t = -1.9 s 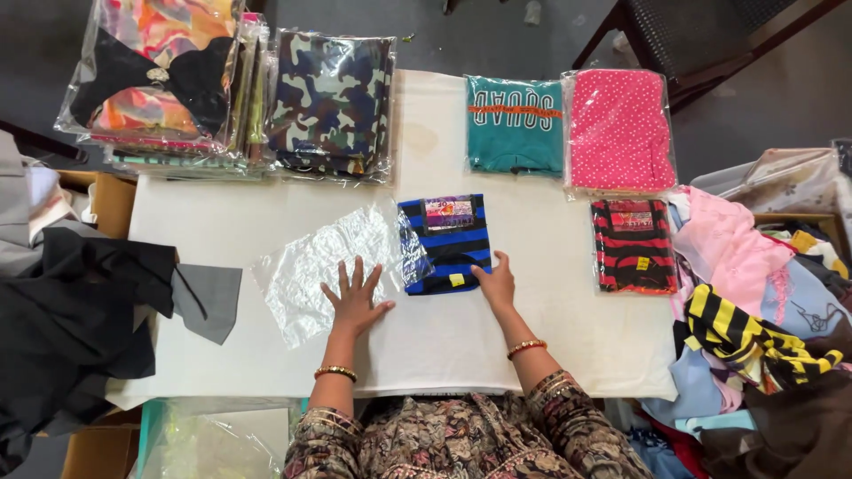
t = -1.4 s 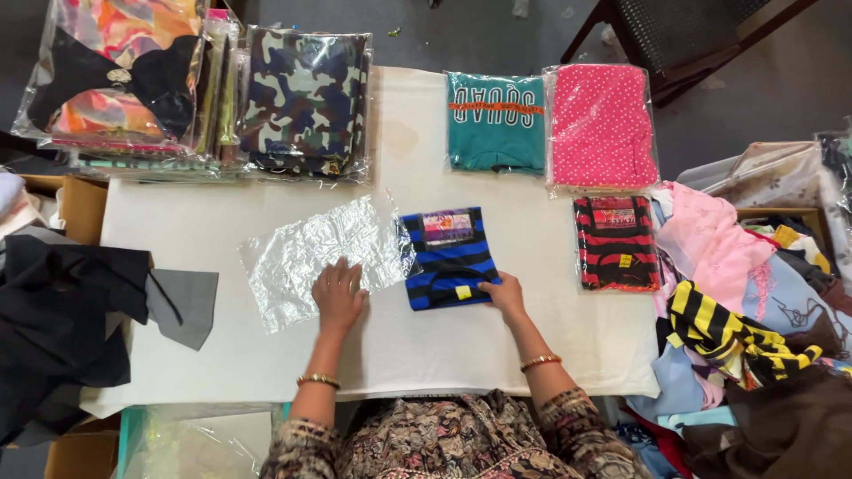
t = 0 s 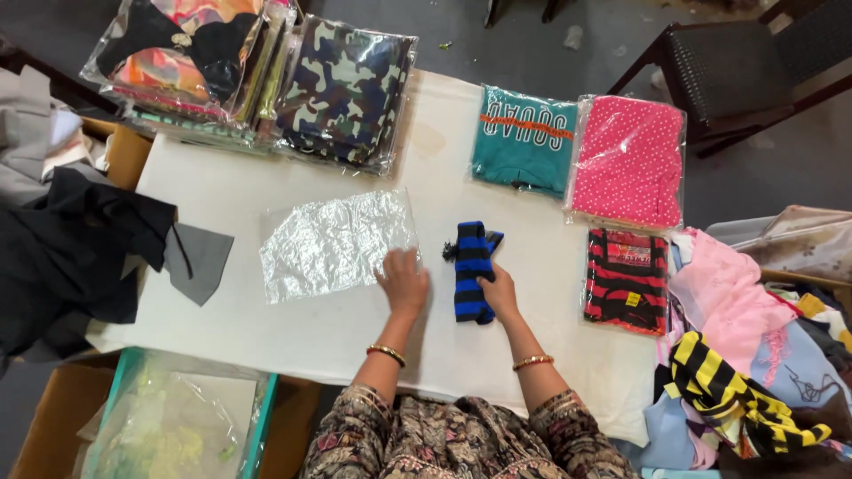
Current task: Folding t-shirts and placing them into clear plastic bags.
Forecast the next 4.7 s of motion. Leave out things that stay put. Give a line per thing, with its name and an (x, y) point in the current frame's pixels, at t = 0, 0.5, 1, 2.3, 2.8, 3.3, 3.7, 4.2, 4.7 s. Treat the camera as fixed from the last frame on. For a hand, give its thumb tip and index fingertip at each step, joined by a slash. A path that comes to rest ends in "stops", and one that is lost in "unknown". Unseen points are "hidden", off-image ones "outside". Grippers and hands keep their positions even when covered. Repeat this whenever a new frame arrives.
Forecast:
blue and black striped t-shirt: (473, 271) (475, 275) (455, 263) (448, 275) (445, 278) (447, 279) (435, 275) (410, 283) (419, 279)
clear plastic bag: (338, 245) (339, 227) (339, 229) (335, 236) (334, 236) (334, 233) (326, 230) (336, 235) (361, 233)
left hand: (425, 271)/(413, 250) (375, 272)/(379, 250) (384, 283)/(391, 261) (385, 271)/(376, 273) (387, 276)/(373, 264) (373, 260)/(373, 264) (372, 267)/(382, 254) (377, 272)/(388, 252) (401, 282)/(422, 250)
right hand: (477, 279)/(478, 261) (481, 282)/(480, 267) (465, 271)/(468, 247) (458, 282)/(457, 258) (455, 285)/(454, 262) (458, 286)/(457, 263) (448, 284)/(445, 258) (437, 291)/(414, 271) (432, 289)/(414, 276)

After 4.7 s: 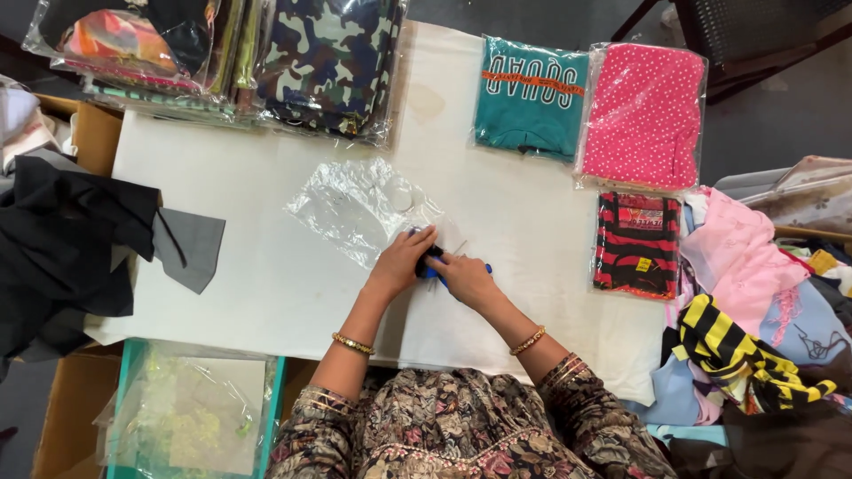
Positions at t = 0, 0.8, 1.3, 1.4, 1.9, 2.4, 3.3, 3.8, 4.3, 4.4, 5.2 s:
blue and black striped t-shirt: (434, 262) (435, 267) (440, 267) (440, 264) (443, 265) (443, 268) (439, 269) (428, 269) (422, 257) (422, 256) (402, 238)
left hand: (416, 266)/(436, 233) (433, 291)/(444, 272) (447, 311)/(445, 288) (449, 315)/(448, 288) (417, 294)/(423, 285) (392, 287)/(379, 276) (396, 293)/(392, 287) (439, 306)/(431, 312) (451, 284)/(449, 289) (443, 278)/(437, 281) (415, 264)/(420, 240)
right hand: (448, 271)/(428, 258) (459, 267)/(465, 250) (440, 272)/(429, 253) (438, 260)/(433, 238) (425, 266)/(418, 242) (409, 288)/(393, 275) (425, 281)/(408, 266) (470, 277)/(479, 264) (450, 301)/(444, 271) (454, 297)/(447, 276) (436, 277)/(427, 258)

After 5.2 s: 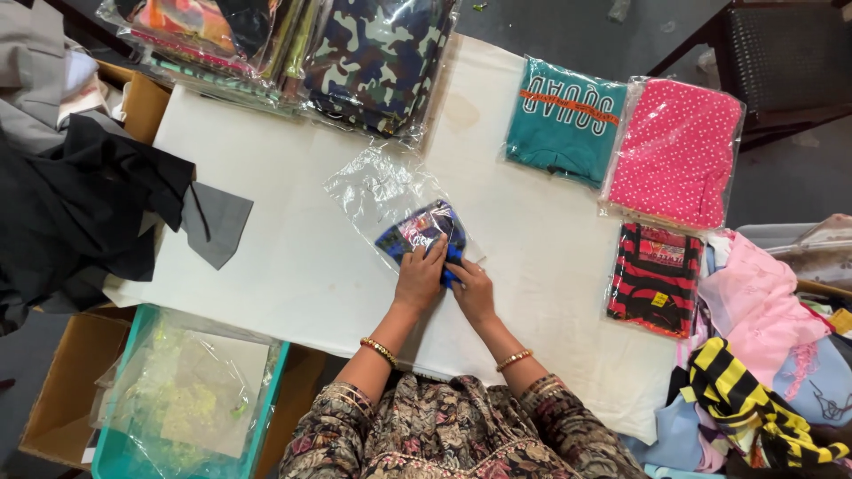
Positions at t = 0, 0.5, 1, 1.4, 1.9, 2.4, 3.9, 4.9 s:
blue and black striped t-shirt: (426, 239) (421, 227) (426, 235) (432, 236) (435, 231) (437, 247) (443, 245) (426, 222)
clear plastic bag: (399, 218) (425, 241) (436, 250) (441, 249) (442, 248) (444, 258) (449, 260) (440, 248)
left hand: (435, 267)/(443, 243) (459, 292)/(473, 270) (463, 312)/(482, 287) (469, 319)/(482, 287) (471, 325)/(484, 302) (464, 330)/(472, 318) (446, 325)/(446, 310) (444, 330)/(445, 311)
right hand: (454, 282)/(447, 263) (462, 255)/(451, 245) (452, 275)/(447, 250) (473, 280)/(489, 258) (437, 266)/(446, 243) (446, 308)/(434, 284) (428, 294)/(424, 254) (412, 270)/(407, 236)

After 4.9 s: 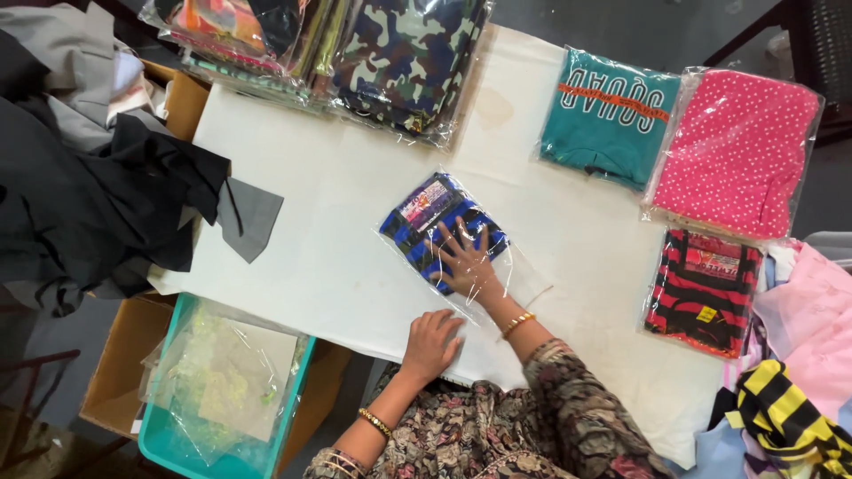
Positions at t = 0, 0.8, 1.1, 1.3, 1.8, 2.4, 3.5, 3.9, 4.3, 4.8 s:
blue and black striped t-shirt: (443, 232) (446, 235) (455, 233) (458, 233) (454, 239) stops
left hand: (458, 341)/(460, 321) (431, 295)/(427, 302) (426, 290)/(418, 288) (426, 295)/(424, 300) (461, 345)/(459, 313) (449, 348)/(469, 317) (424, 311)/(439, 289) (438, 310)/(438, 307) (447, 320)/(445, 315) (445, 320)/(445, 314)
right hand: (429, 276)/(425, 242) (514, 263)/(515, 249) (509, 281)/(515, 265) (513, 280)/(514, 278) (514, 301)/(514, 296) (481, 357)/(472, 355) (462, 362)/(457, 337) (450, 333)/(444, 308) (431, 286)/(438, 269) (434, 295)/(425, 273)

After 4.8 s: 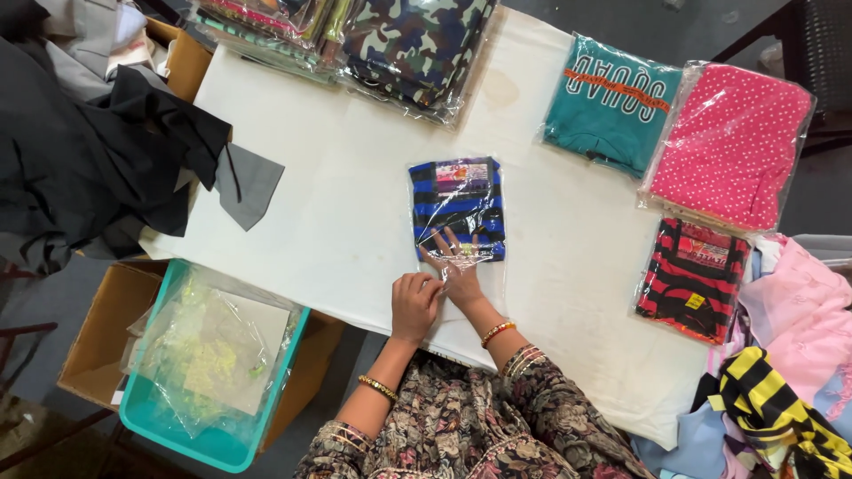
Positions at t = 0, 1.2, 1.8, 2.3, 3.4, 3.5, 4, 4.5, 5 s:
blue and black striped t-shirt: (458, 212) (451, 212) (452, 208) (450, 205) (450, 223) (450, 224) (450, 225) (475, 242) (480, 237)
left hand: (439, 291)/(440, 284) (447, 287)/(449, 280) (447, 293)/(449, 286) (430, 308)/(435, 302) (405, 276)/(406, 274) (403, 279)/(405, 274) (419, 261)/(410, 258) (437, 272)/(422, 240) (486, 249)/(490, 216)
right hand: (428, 270)/(421, 247) (431, 243)/(416, 215) (446, 263)/(445, 235) (489, 310)/(480, 310) (502, 271)/(504, 266) (504, 277)/(508, 269) (493, 250)/(497, 262) (511, 281)/(524, 270) (482, 265)/(493, 236)

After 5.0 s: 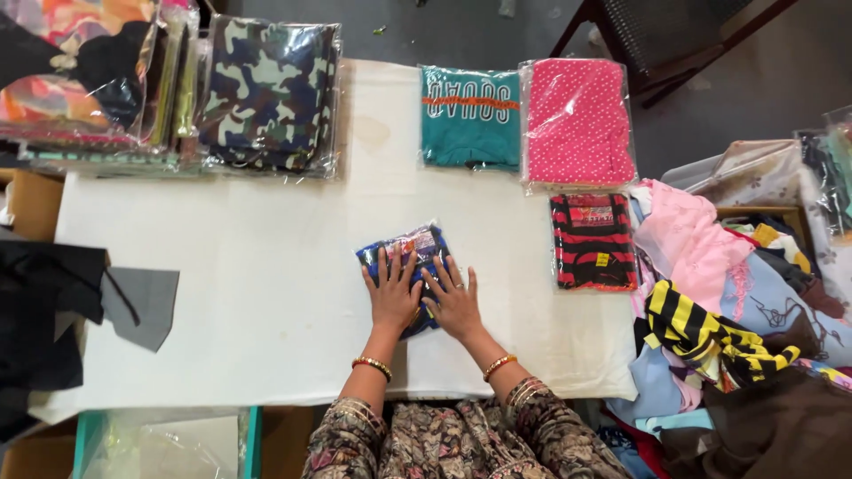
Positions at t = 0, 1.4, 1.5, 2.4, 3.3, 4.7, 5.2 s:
blue and black striped t-shirt: (407, 278) (410, 280) (409, 280) (418, 280) (421, 283) (462, 289) (587, 236)
clear plastic bag: (407, 278) (410, 280) (409, 280) (418, 280) (421, 283) (462, 289) (587, 236)
left hand: (420, 283)/(413, 252) (414, 278)/(406, 249) (415, 279)/(407, 250) (400, 312)/(371, 290) (392, 309)/(373, 296) (435, 305)/(416, 290) (556, 252)/(557, 217)
right hand: (423, 299)/(422, 269) (417, 273)/(414, 242) (416, 272)/(414, 241) (461, 287)/(468, 290) (461, 293)/(470, 297) (500, 303)/(511, 290) (621, 256)/(636, 240)

